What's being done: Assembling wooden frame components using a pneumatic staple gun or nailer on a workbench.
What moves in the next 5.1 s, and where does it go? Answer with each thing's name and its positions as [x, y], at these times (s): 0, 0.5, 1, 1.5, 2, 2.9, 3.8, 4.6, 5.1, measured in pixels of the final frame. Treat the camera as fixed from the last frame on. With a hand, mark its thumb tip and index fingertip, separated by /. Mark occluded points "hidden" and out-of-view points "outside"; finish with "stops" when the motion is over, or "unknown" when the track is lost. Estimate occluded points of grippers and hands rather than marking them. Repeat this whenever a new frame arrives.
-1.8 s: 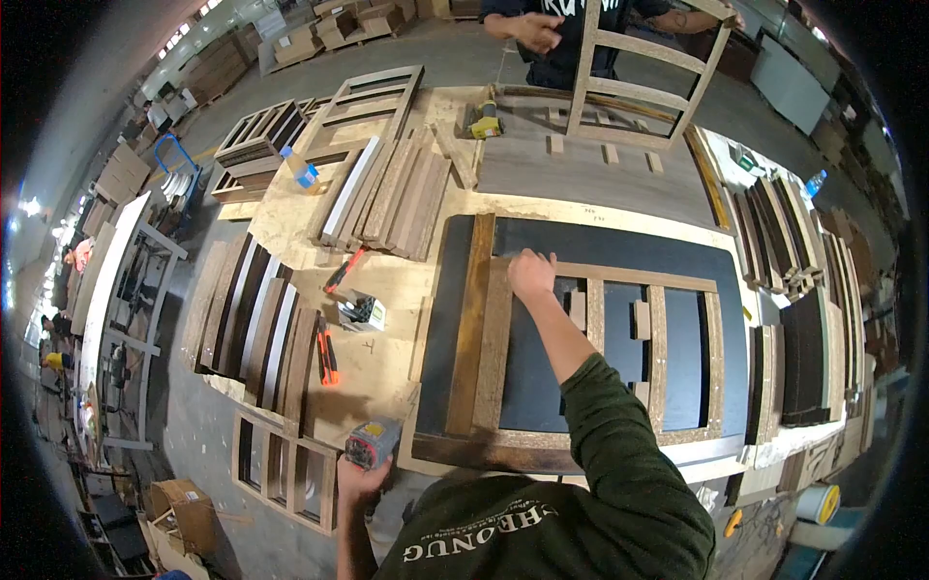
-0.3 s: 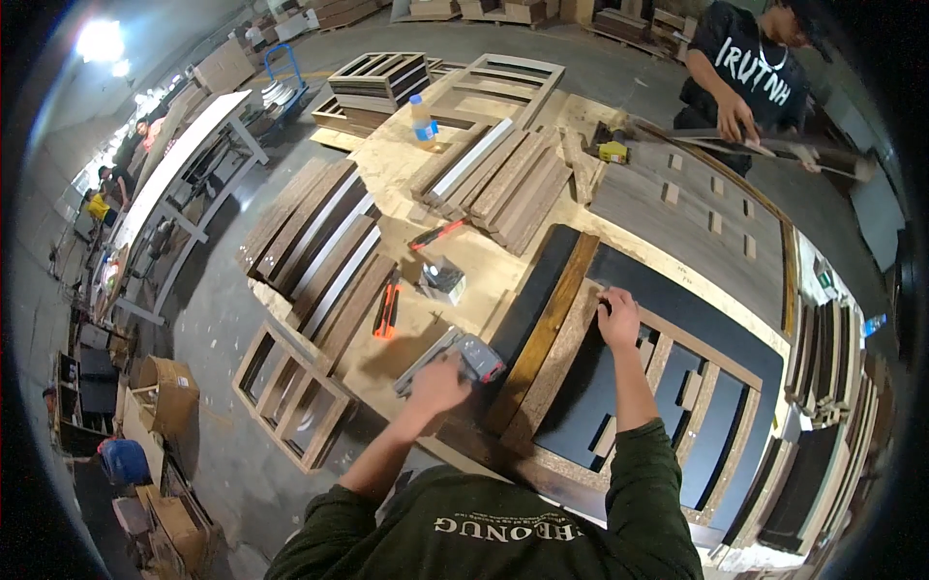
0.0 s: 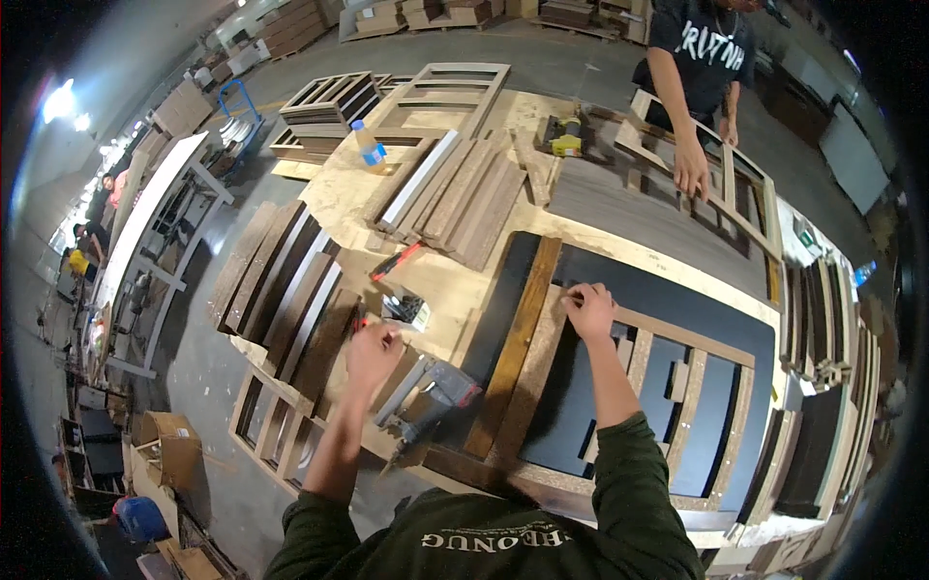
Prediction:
orange and black utility knife: [357, 322] [357, 322] [357, 322] [350, 342] [525, 317] [557, 296] [541, 306] [540, 312] [534, 310]
left hand: [397, 338]/[396, 329] [393, 279]/[390, 273] [388, 292]/[386, 288] [370, 365]/[355, 352] [492, 357]/[489, 324] [511, 326]/[523, 301] [520, 324]/[524, 304] [516, 329]/[525, 305] [515, 323]/[521, 298]
right hand: [568, 302]/[574, 295] [571, 309]/[577, 301] [575, 307]/[581, 301] [572, 303]/[576, 296] [604, 300]/[606, 300] stops

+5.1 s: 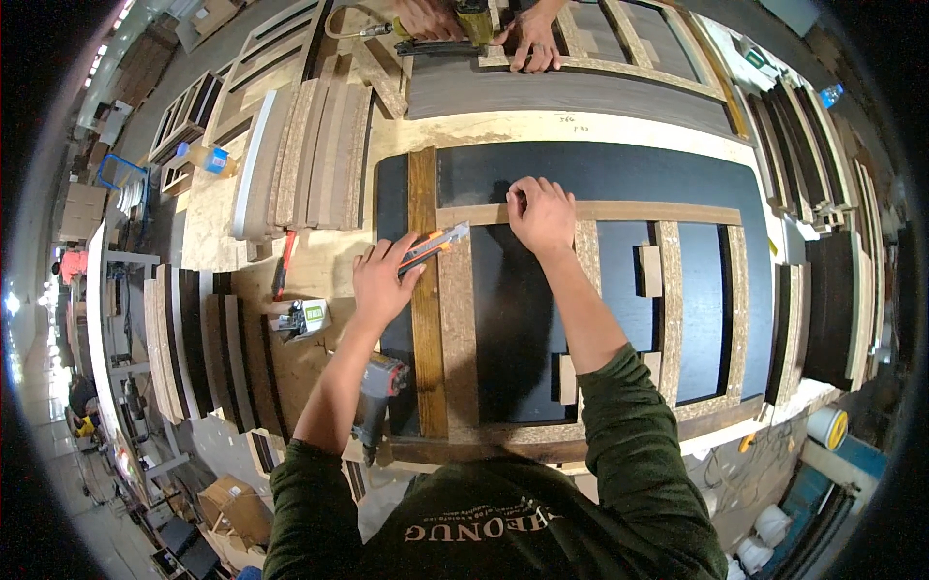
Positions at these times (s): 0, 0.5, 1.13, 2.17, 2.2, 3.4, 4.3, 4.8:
gray pneumatic staple gun: [379, 387] [379, 387] [379, 387] [350, 370] [356, 369] [419, 221] [416, 303] [529, 408]
orange and black utility knife: [430, 248] [430, 239] [380, 242] [318, 371] stops
left hand: [420, 267]/[414, 236] [419, 258]/[415, 229] [386, 263]/[363, 249] [371, 392]/[343, 363] [370, 387]/[347, 356] [423, 242]/[419, 225] [392, 360]/[400, 340] [483, 457]/[455, 416]
right hand: [514, 197]/[520, 195] [516, 196]/[521, 195] [517, 197]/[521, 193] [496, 231]/[506, 200] [506, 232]/[514, 201] [480, 241]/[498, 199] [401, 392]/[418, 339] [546, 467]/[527, 447]

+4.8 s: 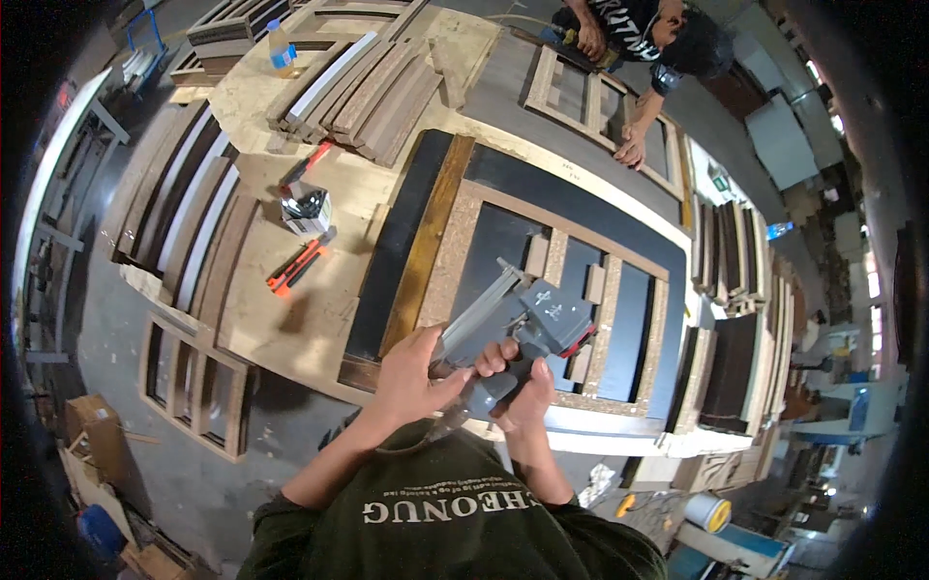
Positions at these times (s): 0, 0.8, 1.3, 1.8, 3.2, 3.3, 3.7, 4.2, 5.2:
gray pneumatic staple gun: [515, 328] [520, 352] [524, 383] [514, 395] [472, 384] [465, 388] [470, 388] [462, 387] [450, 381]
left hand: [459, 371]/[445, 326] [446, 379]/[422, 365] [432, 443]/[422, 417] [440, 476]/[443, 438] [281, 283]/[282, 283] [291, 229]/[292, 224] [305, 206]/[308, 202] [307, 207]/[310, 197] [316, 175]/[323, 164]
right hand: [534, 366]/[510, 358] [522, 377]/[501, 390] [601, 377]/[549, 359] [541, 356]/[541, 360] [558, 343]/[500, 348] [552, 344]/[491, 353] [562, 360]/[502, 361] [552, 349]/[490, 357] [533, 352]/[472, 348]

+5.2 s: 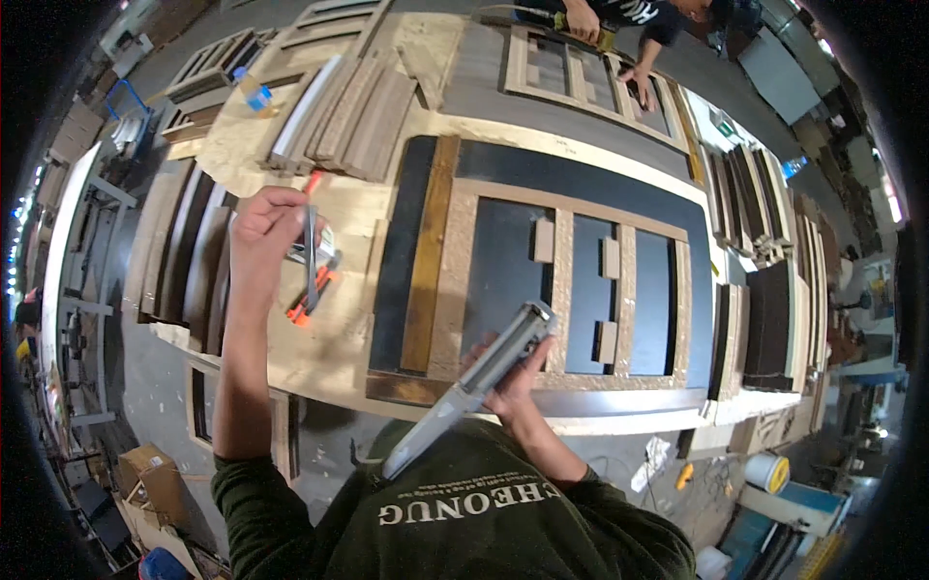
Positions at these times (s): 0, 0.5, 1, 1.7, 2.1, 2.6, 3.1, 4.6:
gray pneumatic staple gun: [476, 381] [466, 399] [463, 384] [454, 385] [466, 389] [478, 377] [478, 376] [499, 366]
strip of metal staples: [309, 246] hidden hidden hidden [390, 333] hidden hidden hidden
left hand: [300, 211]/[305, 199] [471, 328]/[491, 329] [474, 310]/[489, 318] [441, 388]/[452, 376] [409, 359]/[411, 344] [467, 392]/[473, 341] [452, 389]/[457, 361] [467, 412]/[469, 361]
right hand: [554, 342]/[492, 347] [547, 351]/[483, 339] [543, 345]/[488, 332] [547, 340]/[499, 363] [551, 340]/[492, 353] [544, 344]/[482, 335] [553, 343]/[489, 343] [568, 331]/[513, 351]

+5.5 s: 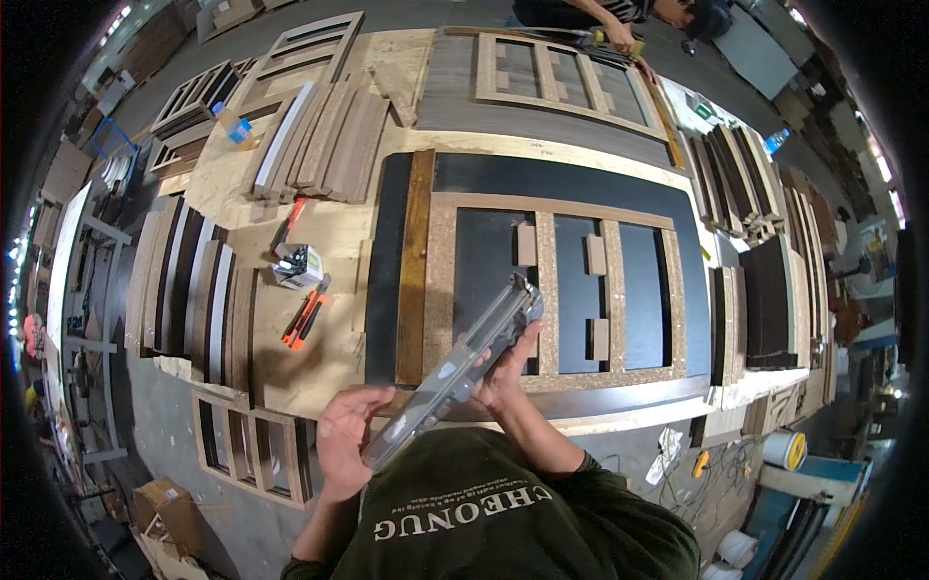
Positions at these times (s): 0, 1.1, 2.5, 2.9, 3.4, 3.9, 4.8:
gray pneumatic staple gun: [462, 368] [439, 358] [489, 207] [502, 197] [512, 199] [507, 199] [507, 210]
left hand: [315, 421]/[375, 396] [405, 393]/[404, 371] [480, 232]/[469, 203] [500, 213]/[493, 196] [510, 216]/[506, 203] [505, 214]/[501, 201] [505, 226]/[493, 206]
right hand: [544, 322]/[492, 345] [491, 330]/[456, 365] [543, 217]/[542, 206] [555, 197]/[557, 191] [571, 222]/[578, 213] stops

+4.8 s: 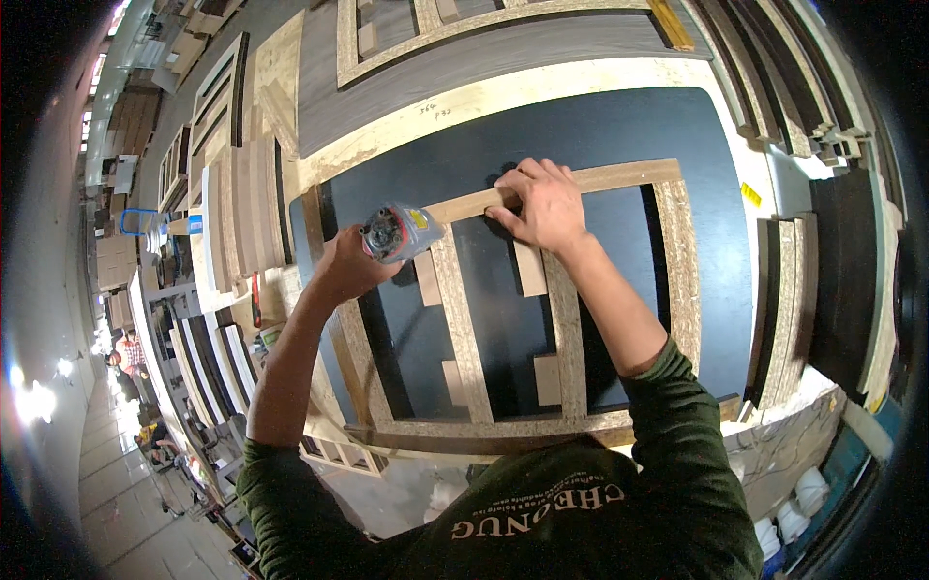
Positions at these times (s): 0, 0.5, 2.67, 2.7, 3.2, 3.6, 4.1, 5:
gray pneumatic staple gun: [399, 235] [370, 343] [497, 195] [500, 196] [460, 297] [465, 471] [488, 491] [581, 501]
left hand: [397, 262]/[383, 237] [377, 366]/[364, 348] [495, 226]/[495, 203] [497, 226]/[497, 203] [444, 333]/[434, 309] [475, 491]/[462, 480] [495, 509]/[492, 489] [596, 515]/[581, 498]
right hand: [496, 211]/[506, 186] [569, 197]/[554, 165] [565, 204]/[561, 167] [565, 205]/[562, 165] [564, 201]/[552, 150] [567, 184]/[560, 132] [673, 287]/[685, 246] [656, 207]/[663, 170]

